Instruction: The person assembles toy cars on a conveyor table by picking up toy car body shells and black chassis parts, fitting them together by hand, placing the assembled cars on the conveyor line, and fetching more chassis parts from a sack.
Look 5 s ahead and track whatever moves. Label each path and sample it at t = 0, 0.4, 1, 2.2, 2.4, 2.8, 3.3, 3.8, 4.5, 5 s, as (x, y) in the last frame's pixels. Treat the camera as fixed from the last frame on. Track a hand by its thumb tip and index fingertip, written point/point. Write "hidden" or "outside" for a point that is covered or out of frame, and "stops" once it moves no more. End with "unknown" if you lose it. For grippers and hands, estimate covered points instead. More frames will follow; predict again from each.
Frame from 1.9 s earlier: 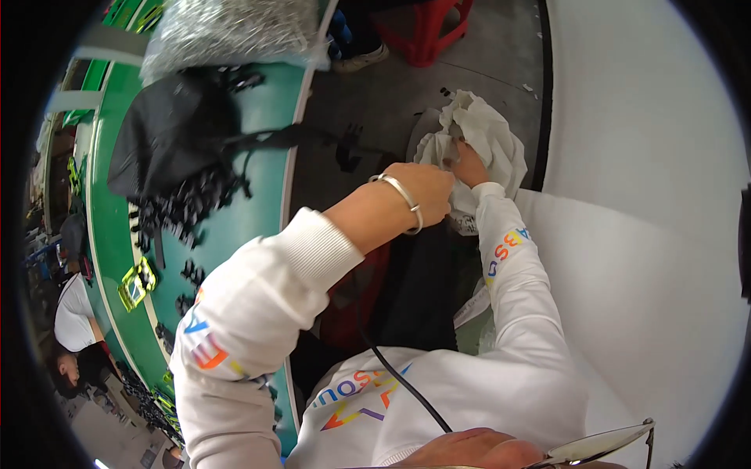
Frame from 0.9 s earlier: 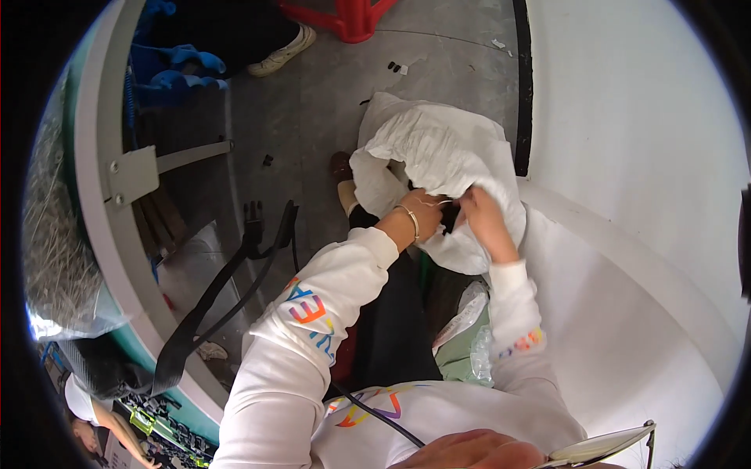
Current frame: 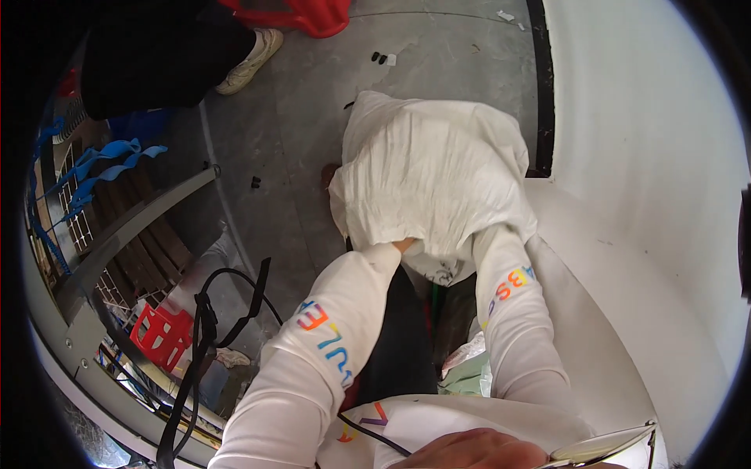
white woven sack: (432, 176) (431, 180) (430, 195) (465, 195) stops
handful of small black plastic parts: hidden hidden hidden (422, 459) outside hidden outside (141, 433) (150, 431) (150, 431)
left hand: (400, 226)/(398, 211) (401, 204)/(399, 189) (420, 207)/(415, 189) outside/(392, 466) outside unknown
right hand: (432, 169)/(441, 154) (423, 168)/(433, 156) (430, 197)/(435, 184) outside outside unknown

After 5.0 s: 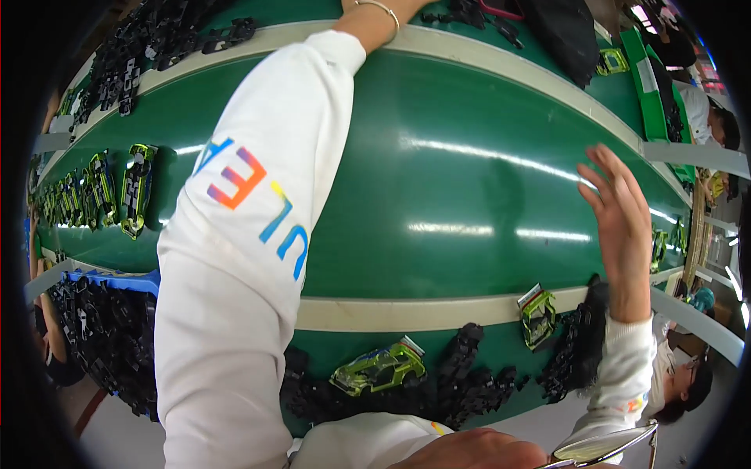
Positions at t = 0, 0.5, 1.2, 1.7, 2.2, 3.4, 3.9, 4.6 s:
lime green toy car body shell: (378, 368) (378, 368) (378, 368) (378, 368) (378, 368) (305, 399) (303, 408) (311, 425)
black toy car chassis: (461, 352) (461, 352) (461, 352) (461, 352) (461, 352) (467, 323) (339, 429) (310, 421)
left hand: outside (487, 97)/(446, 9) (353, 453)/(370, 407) outside/(281, 462) (369, 366)/(329, 325) (252, 373)/(291, 357) (251, 377)/(288, 362) (265, 395)/(300, 383)
right hand: (620, 179)/(597, 149) (618, 395)/(613, 369) (507, 437)/(515, 423) (459, 446)/(461, 439) (462, 432)/(463, 427) (468, 340)/(495, 313) (360, 439)/(360, 437) (325, 434)/(329, 428)

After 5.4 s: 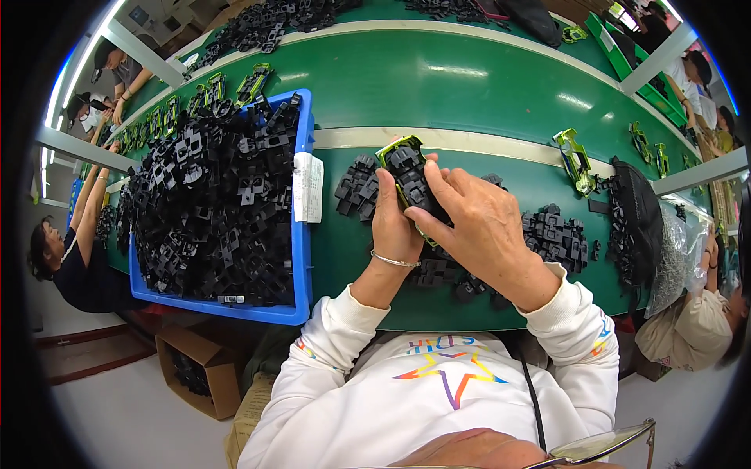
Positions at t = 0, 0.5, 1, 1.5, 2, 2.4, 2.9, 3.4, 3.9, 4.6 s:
lime green toy car body shell: (413, 188) (412, 189) (411, 191) (430, 196) (451, 190) (474, 191) (480, 171) (435, 179) (331, 115) (327, 73)
black toy car chassis: (414, 181) (410, 180) (408, 184) (428, 189) (449, 182) (472, 181) (476, 163) (431, 166) (331, 108) (327, 69)
left hand: (376, 172)/(415, 149) (389, 172)/(420, 155) (409, 180)/(410, 154) (426, 183)/(418, 148) (447, 186)/(442, 157) (476, 191)/(463, 155) (486, 181)/(467, 150) (442, 193)/(409, 148) (335, 117)/(333, 109) (318, 68)/(316, 75)
right hand: (417, 213)/(429, 165) (421, 215)/(428, 163) (433, 213)/(433, 170) (441, 194)/(439, 207) (464, 202)/(451, 202) (489, 190)/(473, 203) (495, 171)/(477, 173) (454, 171)/(441, 183) (499, 205)/(482, 190) (597, 211)/(586, 201)

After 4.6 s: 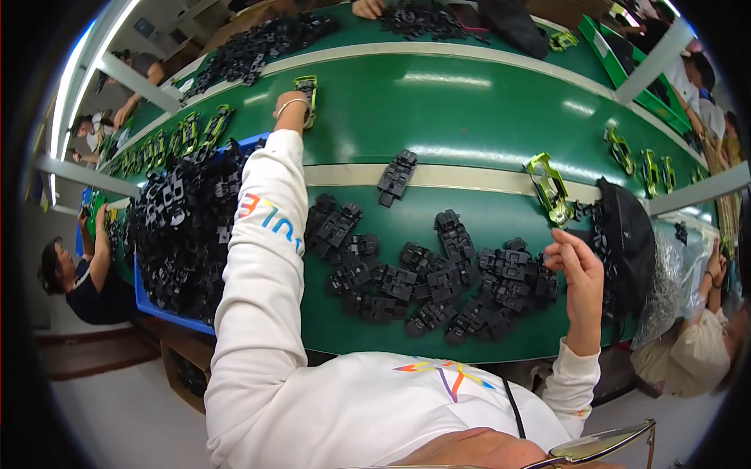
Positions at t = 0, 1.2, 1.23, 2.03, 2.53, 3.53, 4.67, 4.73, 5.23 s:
lime green toy car body shell: (305, 101) (261, 124) stops
black toy car chassis: (305, 96) (262, 120) stops
lime green toy car body shell: (549, 189) (331, 244) (332, 244) (348, 235) (371, 253) (373, 241) (389, 242) (386, 243) (373, 230)
black toy car chassis: (397, 177) (402, 184) (403, 183) (350, 252) (365, 257) (363, 245) (385, 246) (382, 247) (370, 231)
left hand: (295, 97)/(294, 103) (290, 240)/(321, 218) (291, 239)/(323, 218) (299, 232)/(340, 207) (322, 247)/(372, 232) (360, 252)/(363, 211) (370, 233)/(364, 191) (368, 235)/(360, 193) (350, 197)/(359, 194)
right hand: (565, 245)/(554, 233) (403, 195)/(404, 177) (405, 196)/(406, 177) (367, 285)/(360, 232) (377, 296)/(377, 248) (393, 284)/(393, 240) (400, 258)/(397, 267) (397, 261)/(397, 269) (386, 256)/(382, 266)

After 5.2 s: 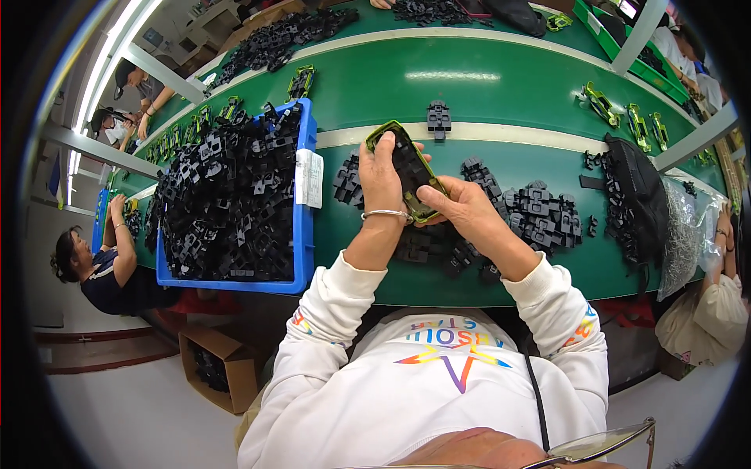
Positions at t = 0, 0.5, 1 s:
lime green toy car body shell: (407, 172) (420, 149) (359, 81)
black toy car chassis: (406, 166) (418, 141) (358, 77)
left hand: (388, 135)/(395, 136) (428, 150)/(419, 133) (365, 80)/(355, 74)
right hand: (422, 184)/(417, 201) (442, 172)/(427, 187) (564, 123)/(566, 113)

